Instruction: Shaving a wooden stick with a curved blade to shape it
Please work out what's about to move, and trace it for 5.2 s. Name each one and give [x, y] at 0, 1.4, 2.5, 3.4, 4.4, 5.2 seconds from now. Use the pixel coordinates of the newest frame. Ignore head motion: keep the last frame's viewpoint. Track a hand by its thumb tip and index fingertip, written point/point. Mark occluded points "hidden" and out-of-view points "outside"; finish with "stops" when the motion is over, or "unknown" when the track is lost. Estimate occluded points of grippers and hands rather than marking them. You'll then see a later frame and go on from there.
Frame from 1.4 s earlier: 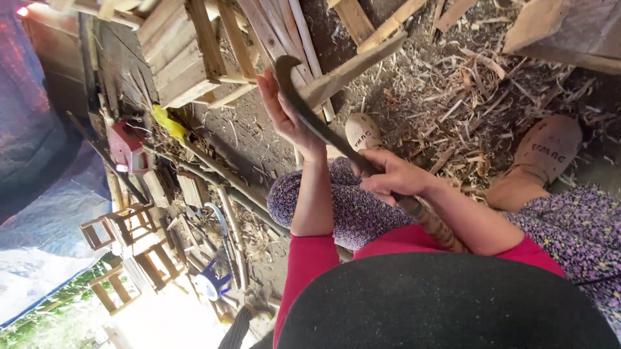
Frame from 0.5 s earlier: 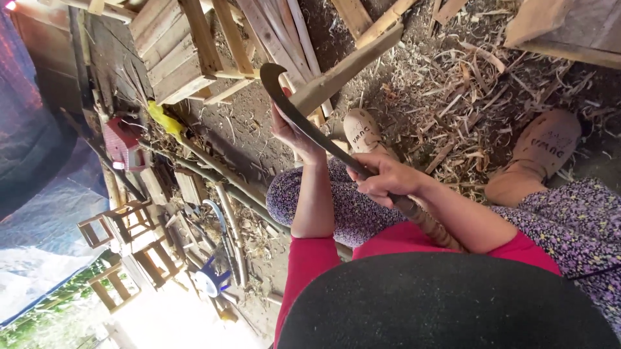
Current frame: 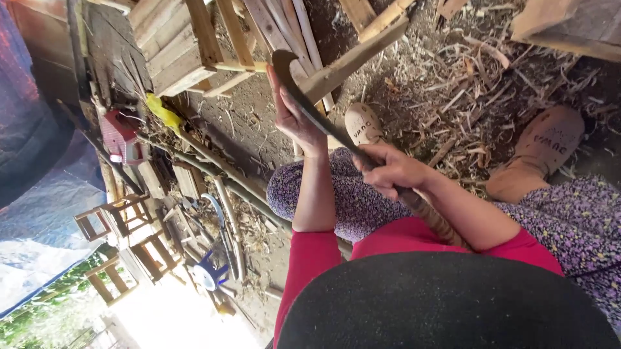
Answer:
curved billhook with wooden handle: [355, 152] [370, 135] [371, 138] [375, 139] [402, 130] [377, 155]
flat pale wooden stick: [342, 68] [350, 65] [354, 69] [358, 71] [384, 58] [380, 59]
left hand: [285, 92]/[276, 69] [280, 98]/[279, 77] [290, 105]/[280, 80] [301, 96]/[253, 84] [318, 75]/[316, 63] [306, 79]/[290, 47]
right hand: [368, 181]/[361, 169] [379, 162]/[373, 150] [379, 162]/[372, 152] [381, 162]/[369, 150] [409, 148]/[406, 131] [381, 166]/[382, 155]

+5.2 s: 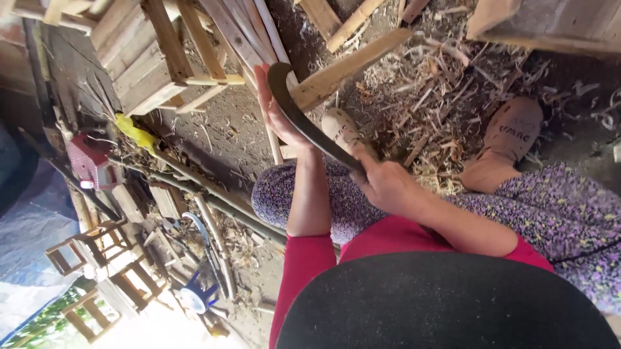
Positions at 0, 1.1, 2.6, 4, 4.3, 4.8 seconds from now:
curved billhook with wooden handle: [350, 163] [352, 162] [362, 157] [362, 152] [375, 142] [381, 141]
flat pale wooden stick: [342, 72] [343, 77] [352, 69] stops
left hand: [273, 96]/[256, 67] [287, 94]/[284, 92] [286, 93]/[259, 70] [289, 97]/[258, 70] [292, 92]/[253, 73] [293, 92]/[257, 70]
right hand: [355, 172]/[355, 162] [350, 174]/[355, 176] [368, 169]/[365, 164] [374, 173]/[369, 158] [373, 160]/[367, 164] [377, 160]/[373, 166]

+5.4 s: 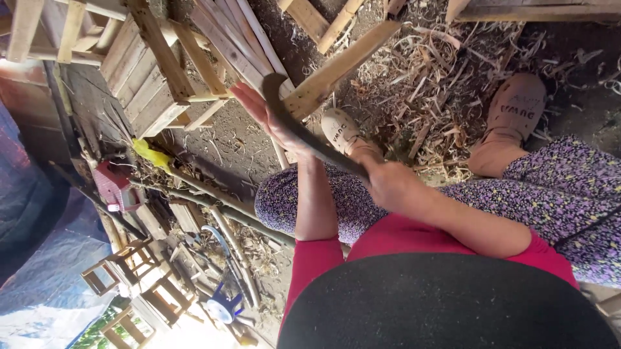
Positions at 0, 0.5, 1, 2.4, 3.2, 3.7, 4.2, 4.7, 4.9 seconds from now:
curved billhook with wooden handle: [351, 167] [355, 154] [357, 153] [364, 146] [367, 149] [367, 143] [363, 133] [375, 118] [358, 152]
flat pale wooden stick: [336, 70] [341, 71] [342, 72] [341, 76] [342, 79] [335, 81] [324, 84] [324, 82] [327, 78]
left hand: [291, 106]/[279, 82] [268, 104]/[238, 86] [273, 102]/[241, 85] [278, 103]/[242, 82] [281, 106]/[242, 89] [276, 99]/[252, 77] [271, 108]/[248, 88] [268, 105]/[241, 87] [266, 108]/[251, 85]
right hand: [370, 180]/[363, 166] [372, 170]/[365, 159] [375, 170]/[365, 151] [377, 162]/[370, 149] [380, 168]/[375, 152] [380, 164]/[372, 150] [370, 152]/[370, 148] [381, 133]/[389, 124] [369, 168]/[370, 155]

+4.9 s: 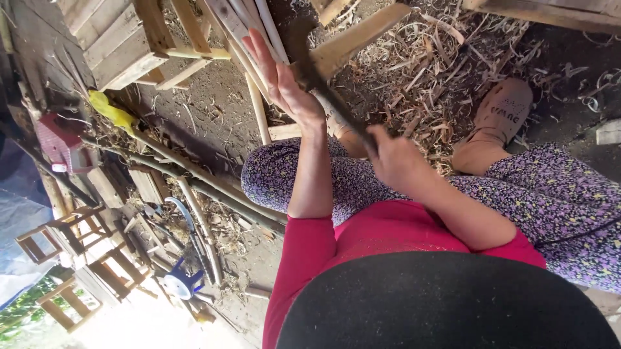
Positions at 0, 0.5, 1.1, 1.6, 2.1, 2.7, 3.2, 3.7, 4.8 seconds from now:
curved billhook with wooden handle: [360, 132] [397, 101] [410, 99] [428, 117] [421, 142] stops
flat pale wooden stick: [347, 43] [350, 54] [337, 65] [359, 26] [369, 41] [403, 49] [421, 43] [418, 46] [418, 53]
left hand: [275, 67]/[262, 36] [282, 63]/[257, 33] [350, 50]/[340, 40] [380, 54]/[390, 13] [382, 30]/outside [426, 34]/outside [434, 38]/outside [439, 34]/outside [441, 55]/[459, 5]
right hand: [372, 149]/[375, 136] [396, 118]/[399, 105] [408, 111]/[405, 108] [426, 132]/[435, 125] [425, 88]/[429, 67] [480, 70]/[479, 66] [503, 65]/[496, 59] [544, 74]/[584, 57] [573, 71]/[582, 50]

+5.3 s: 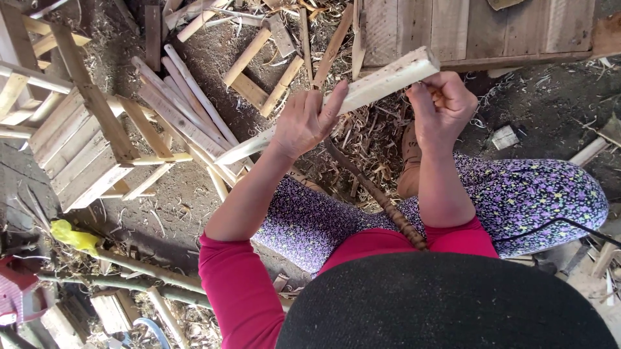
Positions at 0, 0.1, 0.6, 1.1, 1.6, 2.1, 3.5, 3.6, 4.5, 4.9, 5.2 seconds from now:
flat pale wooden stick: [320, 109] [319, 107] [314, 107] [314, 112] [309, 117] [309, 119] [318, 114] [320, 114] [316, 117] [306, 125] [263, 130]
left hand: [330, 108]/[347, 84] [331, 105]/[344, 79] [329, 93]/[337, 76] [331, 109]/[332, 77] [331, 118]/[328, 74] [326, 126]/[340, 76] [348, 125]/[330, 74] [348, 127]/[332, 75] [337, 121]/[332, 74] [336, 128]/[345, 99] [305, 114]/[299, 122]
right hand: [412, 82]/[418, 85] [414, 85]/[416, 87] [410, 81]/[418, 69] [402, 81]/[404, 77] [351, 113]/[362, 106] [356, 117]/[357, 110] [367, 116]/[360, 112] [368, 116]/[362, 108] [357, 113]/[354, 112] [349, 113]/[347, 125] [327, 159]/[334, 144]

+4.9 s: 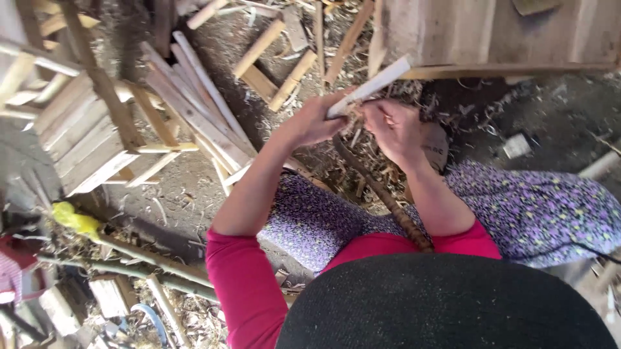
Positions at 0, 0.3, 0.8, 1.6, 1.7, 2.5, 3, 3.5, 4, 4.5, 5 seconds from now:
curved billhook with wooden handle: [368, 176] [361, 169] [363, 146] [344, 145] [343, 146] [353, 139] [330, 165] [351, 140] [335, 156] [338, 155] [359, 134]
flat pale wooden stick: [318, 118] [274, 121] [223, 156] [265, 131] [263, 133] [264, 132] [250, 139] [243, 146] [238, 147] [238, 146] [231, 149]
left hand: [350, 123]/[360, 93] [318, 107]/[311, 115] [271, 138]/[264, 136] [296, 134]/[273, 135] [293, 136]/[274, 137] [293, 134]/[278, 132] [273, 139]/[261, 136] [279, 145]/[264, 142] [273, 147]/[255, 143] [272, 147]/[254, 142] [263, 147]/[245, 144]
right hand: [364, 109]/[361, 121] [336, 153]/[344, 137] [351, 142]/[354, 146] [335, 145]/[339, 144] [334, 147]/[339, 149] [348, 146]/[345, 141] [332, 169]/[327, 163] [349, 148]/[345, 142] [335, 165]/[331, 159] [338, 159]/[333, 153] [358, 146]/[353, 138]

